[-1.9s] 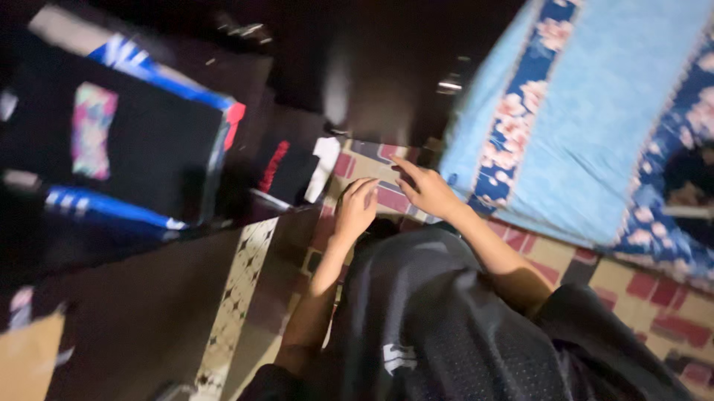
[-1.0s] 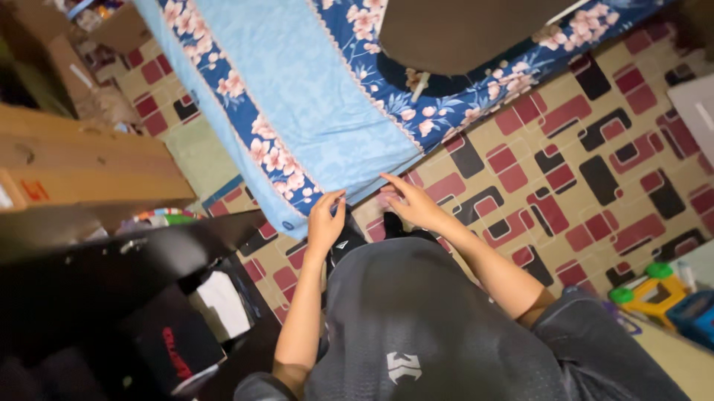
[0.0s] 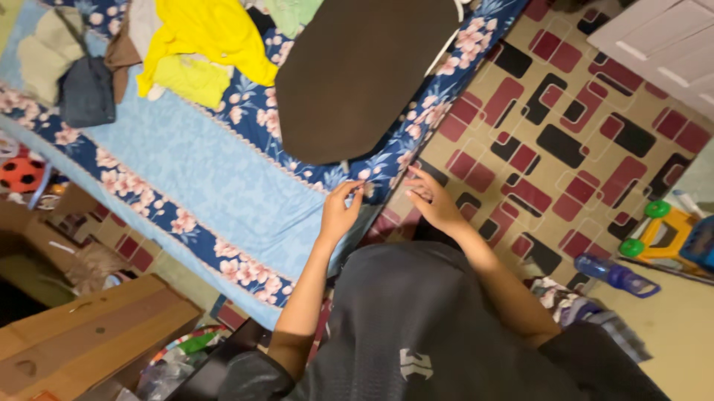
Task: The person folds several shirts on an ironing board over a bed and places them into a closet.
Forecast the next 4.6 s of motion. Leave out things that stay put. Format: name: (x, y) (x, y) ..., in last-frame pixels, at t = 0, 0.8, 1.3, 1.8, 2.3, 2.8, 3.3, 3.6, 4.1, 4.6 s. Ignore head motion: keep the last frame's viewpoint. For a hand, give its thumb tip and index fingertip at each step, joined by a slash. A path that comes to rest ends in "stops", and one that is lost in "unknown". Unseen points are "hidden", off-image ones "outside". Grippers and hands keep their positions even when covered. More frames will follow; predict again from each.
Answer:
blue number 23 jersey with white trim: hidden outside outside outside outside outside (418, 97) (413, 123) (406, 121) (408, 115)
left hand: (361, 190)/(362, 182) (411, 124)/(411, 117) (418, 38)/(416, 26) outside outside outside/(445, 3) (385, 96)/(388, 100) (358, 144)/(356, 143) (424, 141)/(408, 124) (411, 116)/(407, 112)
right hand: (409, 194)/(410, 169) (434, 115)/(433, 119) (439, 40)/(437, 44) outside outside outside (436, 55)/(446, 50) (429, 122)/(416, 102) (425, 115)/(409, 89) (443, 108)/(424, 94)

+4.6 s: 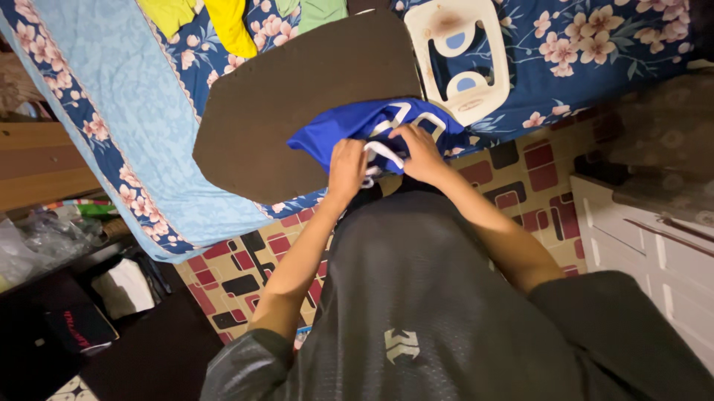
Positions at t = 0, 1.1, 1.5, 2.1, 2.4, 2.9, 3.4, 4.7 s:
blue number 23 jersey with white trim: (374, 134) (418, 113) (385, 142) (371, 135) (387, 141) (378, 142) (358, 135) (372, 146)
left hand: (366, 152)/(364, 147) (334, 100)/(307, 78) (427, 180)/(447, 138) (341, 113)/(337, 105) (384, 158)/(377, 93) (358, 146)/(376, 125) (288, 125)/(241, 103) (266, 193)/(268, 175)
right hand: (403, 156)/(392, 134) (511, 97)/(498, 89) (419, 179)/(420, 157) (432, 152)/(440, 127) (401, 149)/(403, 130) (395, 177)/(401, 137) (412, 134)/(402, 114) (468, 139)/(454, 119)

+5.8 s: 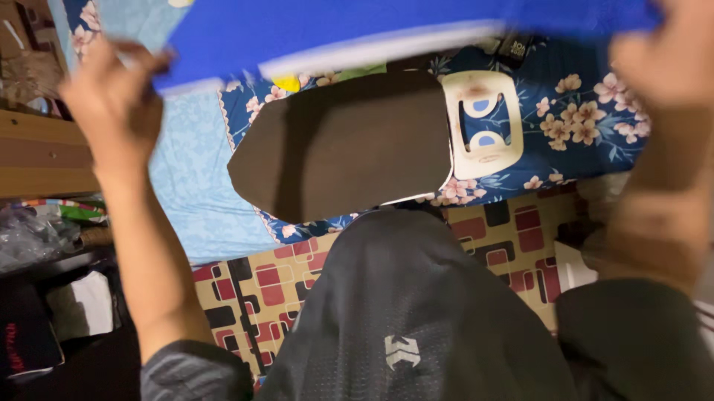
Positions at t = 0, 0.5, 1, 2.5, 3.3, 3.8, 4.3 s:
blue number 23 jersey with white trim: (390, 28) (385, 128) (387, 132) (366, 126) (331, 61) (341, 139) (336, 138)
left hand: (140, 76)/(164, 65) (294, 199)/(302, 192) (291, 208)/(295, 200) (251, 162)/(250, 169) (102, 72)/(79, 71) (243, 215)/(233, 214) (275, 189)/(269, 171)
right hand: (589, 20)/(595, 9) (478, 199)/(469, 188) (481, 224)/(478, 210) (476, 173)/(480, 174) (561, 22)/(576, 6) (469, 167)/(475, 163) (400, 159)/(394, 135)

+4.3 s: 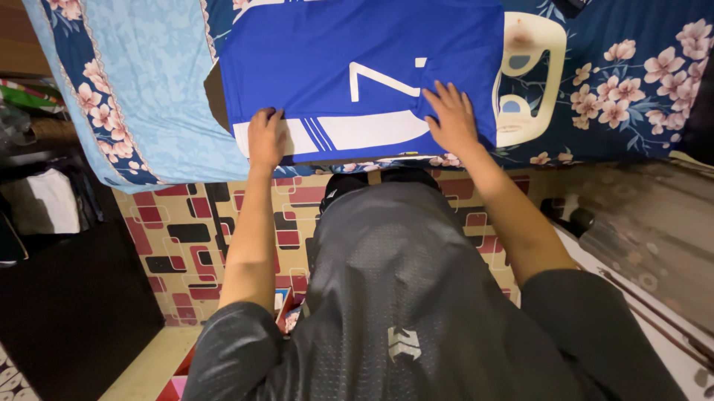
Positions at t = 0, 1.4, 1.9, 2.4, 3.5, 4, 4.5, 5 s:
blue number 23 jersey with white trim: (363, 80) (363, 103) (368, 106) (374, 121) (360, 117) (347, 123) (348, 121) (360, 115)
left hand: (282, 131)/(278, 109) (292, 40)/(290, 23) (247, 68)/(247, 66) (264, 136)/(265, 124) (424, 158)/(408, 146) (376, 160)/(366, 158) (242, 179)/(246, 179) (251, 159)/(252, 164)
right hand: (431, 118)/(431, 88) (423, 36)/(415, 23) (484, 30)/(481, 14) (462, 156)/(464, 144) (474, 151)/(477, 137) (473, 148)/(485, 152) (340, 120)/(346, 113) (248, 94)/(233, 72)

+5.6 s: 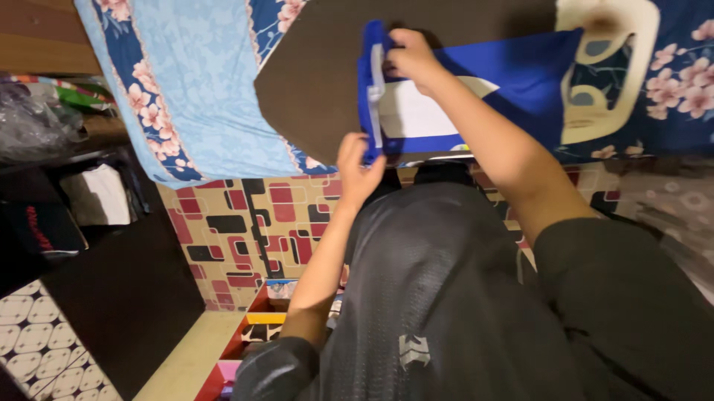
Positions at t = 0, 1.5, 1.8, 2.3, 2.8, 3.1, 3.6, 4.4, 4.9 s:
blue number 23 jersey with white trim: (463, 95) (490, 95) (485, 97) (611, 117) (561, 98) (433, 118) (225, 276) (67, 342) outside
left hand: (377, 151)/(367, 145) (446, 128)/(416, 117) (440, 115)/(424, 115) (638, 202)/(665, 185) (548, 168)/(535, 160) (389, 165)/(385, 150) (187, 330)/(180, 315) outside outside
right hand: (389, 58)/(386, 51) (559, 108)/(593, 77) (555, 114)/(594, 84) (608, 107)/(577, 99) (633, 100)/(582, 86) (489, 104)/(442, 107) (209, 239)/(191, 256) (46, 329)/(38, 320) outside

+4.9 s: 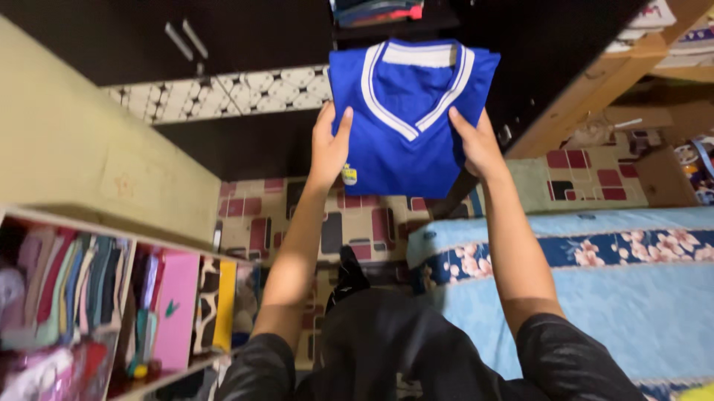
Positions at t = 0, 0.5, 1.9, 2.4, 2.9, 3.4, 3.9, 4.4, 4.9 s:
blue number 23 jersey with white trim: (409, 120) outside (307, 84) (307, 84) (307, 84) (307, 84) (307, 84) hidden hidden
left hand: (351, 107)/(352, 97) outside (415, 25)/outside (370, 10)/outside (349, 50)/(334, 24) (366, 171)/(340, 147) (521, 235)/(521, 229) outside outside
right hand: (453, 109)/(459, 86) outside (424, 33)/outside (384, 14)/outside (353, 46)/(349, 18) (411, 139)/(409, 107) (546, 223)/(549, 207) outside outside

